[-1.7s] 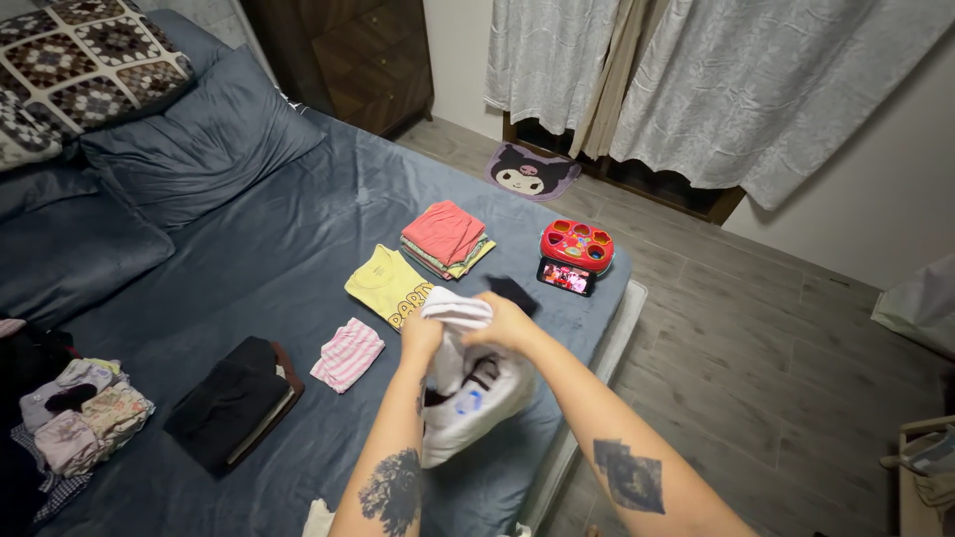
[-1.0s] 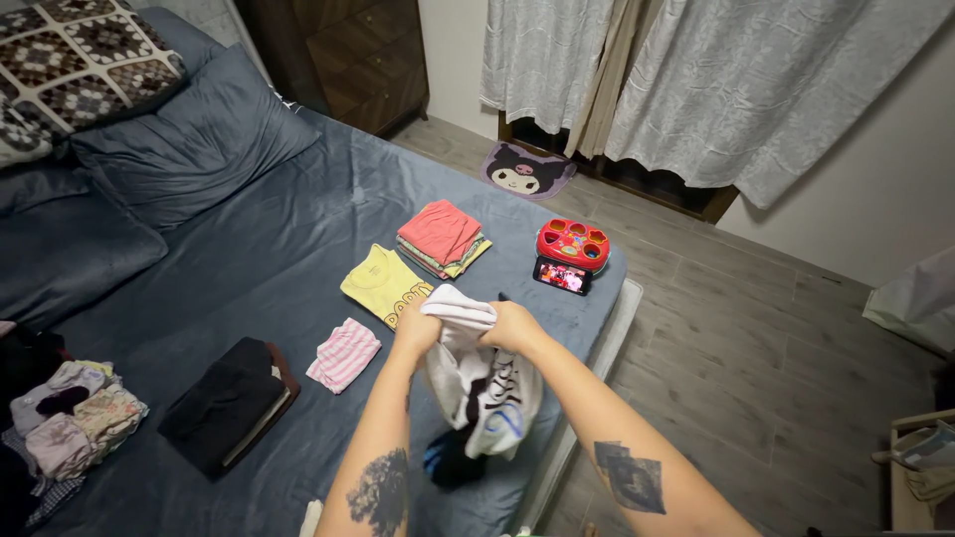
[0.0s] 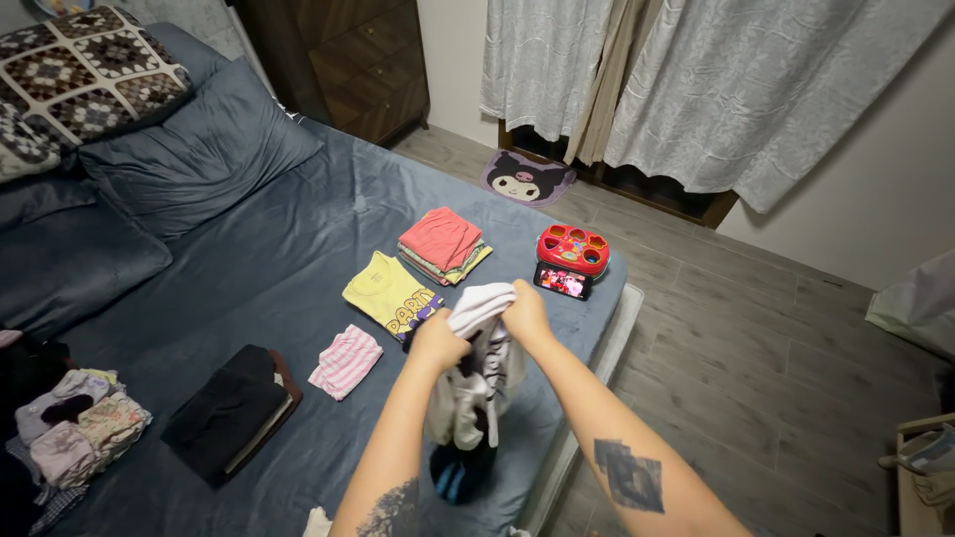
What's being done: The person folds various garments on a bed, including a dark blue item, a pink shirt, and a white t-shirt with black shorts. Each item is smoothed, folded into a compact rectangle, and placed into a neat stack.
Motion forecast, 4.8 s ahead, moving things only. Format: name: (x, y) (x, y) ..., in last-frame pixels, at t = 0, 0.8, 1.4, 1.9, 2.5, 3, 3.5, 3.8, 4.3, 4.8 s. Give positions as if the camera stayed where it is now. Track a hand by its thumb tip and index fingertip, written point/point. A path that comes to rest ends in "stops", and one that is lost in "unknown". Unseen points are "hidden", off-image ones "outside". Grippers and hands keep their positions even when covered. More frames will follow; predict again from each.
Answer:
white t-shirt with black sleeves: (475, 380) (480, 389) (473, 390) (476, 410) (469, 359) (435, 347) (452, 373) (462, 377) (433, 367) (461, 331)
left hand: (466, 341)/(452, 317) (444, 346)/(431, 330) (466, 347)/(474, 326) (443, 350)/(445, 343) (446, 343)/(447, 319) (414, 321)/(409, 300) (438, 355)/(449, 329) (453, 357)/(464, 326) (413, 315)/(418, 302) (419, 298)/(419, 287)
right hand: (500, 299)/(505, 298) (481, 337)/(470, 322) (492, 322)/(493, 318) (473, 343)/(453, 339) (490, 330)/(493, 309) (475, 353)/(471, 349) (455, 323)/(453, 343) (468, 314)/(453, 324) (567, 245)/(563, 249) (519, 243)/(515, 246)

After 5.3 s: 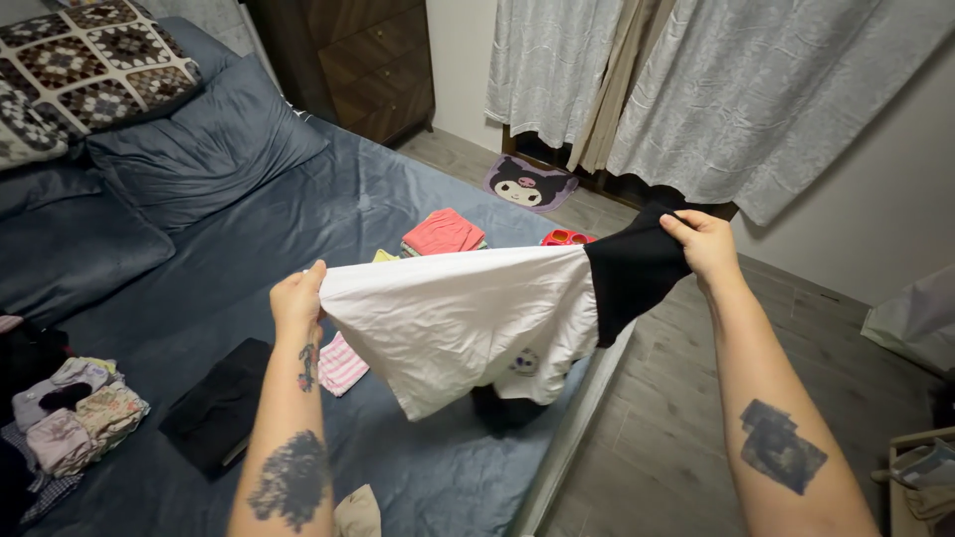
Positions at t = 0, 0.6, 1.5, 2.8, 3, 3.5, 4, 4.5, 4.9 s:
white t-shirt with black sleeves: (492, 316) (491, 347) (527, 309) (541, 328) (546, 300) (576, 336) (505, 386) (538, 386) (485, 408)
left hand: (321, 262)/(326, 274) (477, 234)/(477, 232) (406, 242)/(419, 233) (394, 276)/(386, 278) (397, 211)/(392, 214) (411, 219)/(397, 212) (344, 185)/(339, 151) (563, 286)/(557, 253) (422, 392)/(418, 388)
right hand: (660, 219)/(658, 219) (486, 272)/(506, 239) (705, 245)/(682, 223) (696, 265)/(689, 260) (726, 234)/(737, 219) (785, 213)/(800, 210) (690, 417)/(664, 405) (676, 422)/(675, 415) (586, 415)/(584, 411)

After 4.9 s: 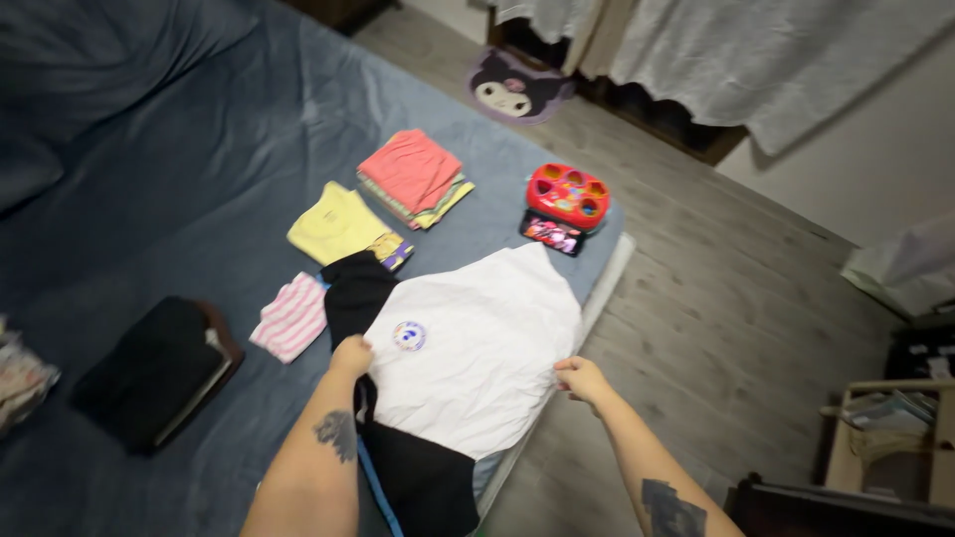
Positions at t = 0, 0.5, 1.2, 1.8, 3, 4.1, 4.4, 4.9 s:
white t-shirt with black sleeves: (448, 365) (456, 355) (456, 354) (458, 355) (410, 265) (456, 356) stops
left hand: (377, 347)/(373, 341) (411, 399)/(406, 372) (337, 370)/(332, 382) (342, 376)/(342, 379) (221, 379)/(207, 363) (379, 455)/(371, 462) (356, 442)/(352, 438) (390, 492)/(383, 493)
right hand: (558, 376)/(556, 369) (421, 401)/(416, 372) (551, 282)/(569, 279) (557, 278)/(558, 282) (585, 200)/(575, 197) (559, 291)/(566, 295) (559, 273)/(557, 271) (579, 307)/(577, 301)

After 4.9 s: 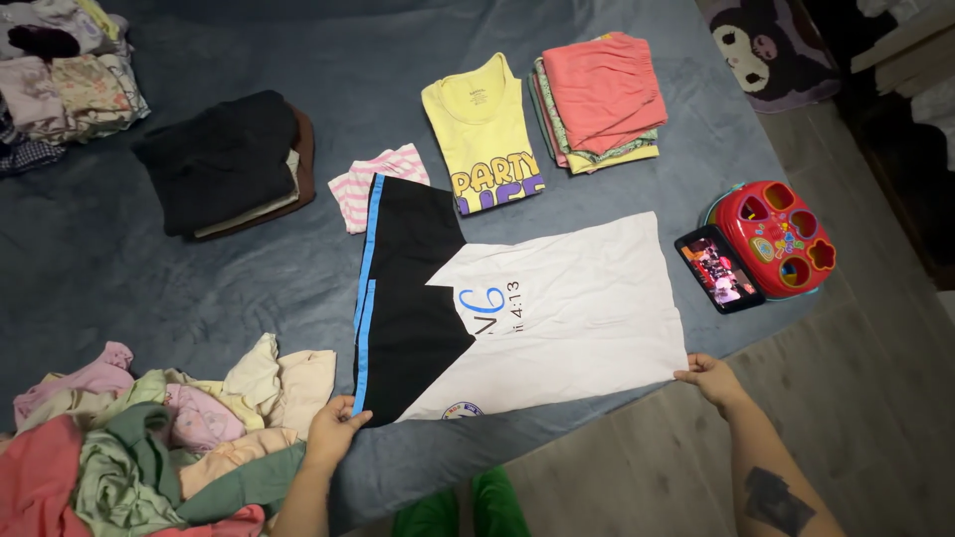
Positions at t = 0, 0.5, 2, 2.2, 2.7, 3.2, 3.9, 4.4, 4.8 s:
white t-shirt with black sleeves: (507, 321) (507, 319) (506, 322) (516, 312) (508, 313) (505, 311) (515, 329) (513, 310) (508, 348)
left hand: (368, 412)/(361, 407) (396, 414)/(393, 403) (435, 383)/(439, 346) (459, 336)/(460, 322) (458, 264)/(462, 241) (472, 245)/(474, 240) (468, 279)/(465, 265) (384, 216)/(373, 219) (358, 340)/(359, 335)
right hand: (670, 369)/(671, 361) (522, 312)/(523, 299) (622, 331)/(636, 303) (564, 304)/(569, 282) (636, 227)/(642, 203) (643, 220)/(641, 208) (648, 277)/(656, 256) (663, 213)/(657, 204) (694, 303)/(690, 292)

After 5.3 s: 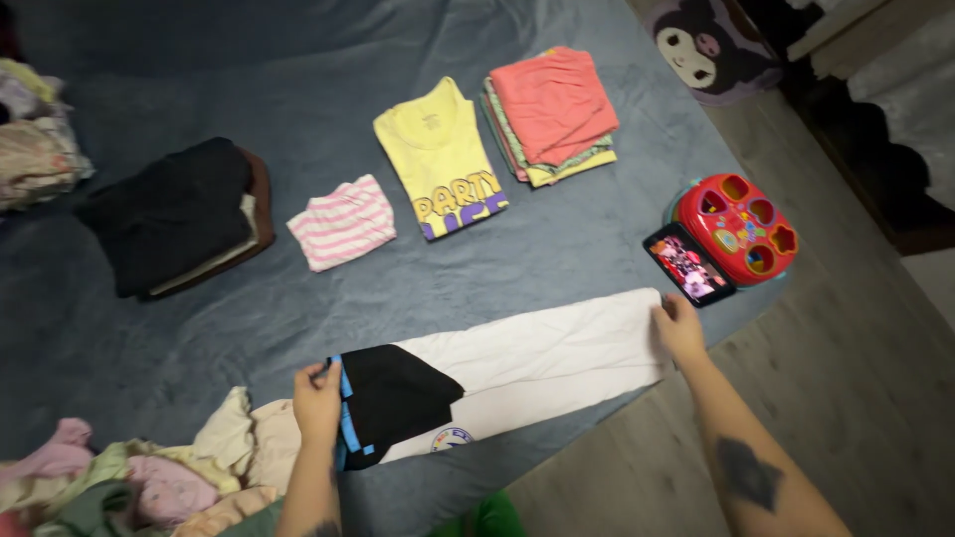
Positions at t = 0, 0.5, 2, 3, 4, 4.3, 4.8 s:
white t-shirt with black sleeves: (495, 373) (497, 372) (504, 365) (488, 376) (435, 379) (406, 398) (408, 394)
left hand: (334, 369)/(321, 371) (338, 359)/(329, 357) (522, 349)/(511, 316) (537, 371)/(531, 334) (387, 394)/(385, 367) (346, 411)/(340, 384) (391, 406)/(383, 369)
right hand: (655, 307)/(665, 300) (646, 292)/(654, 292) (656, 317)/(675, 300) (635, 336)/(665, 331) (403, 433)/(404, 398) (439, 391)/(445, 356) (421, 389)/(417, 353)

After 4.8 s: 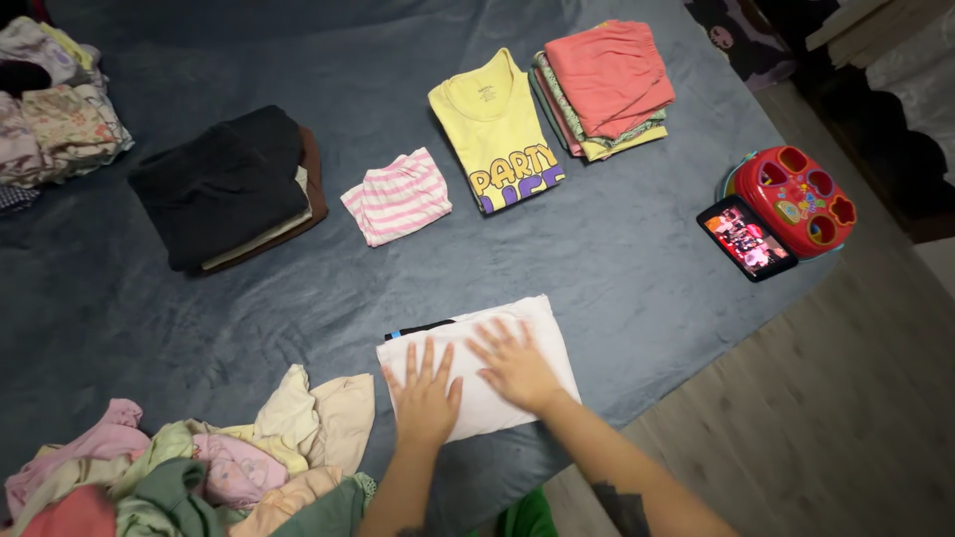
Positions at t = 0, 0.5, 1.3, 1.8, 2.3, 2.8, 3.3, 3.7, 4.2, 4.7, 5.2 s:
white t-shirt with black sleeves: (475, 368) (473, 362) (463, 403) outside outside hidden hidden outside outside outside outside
left hand: (459, 379)/(451, 343) (459, 372)/(429, 341) (392, 416)/(482, 364) outside outside unknown
right hand: (490, 362)/(484, 326) (539, 355)/(548, 336) outside (717, 423)/(609, 392) outside outside outside outside outside outside outside

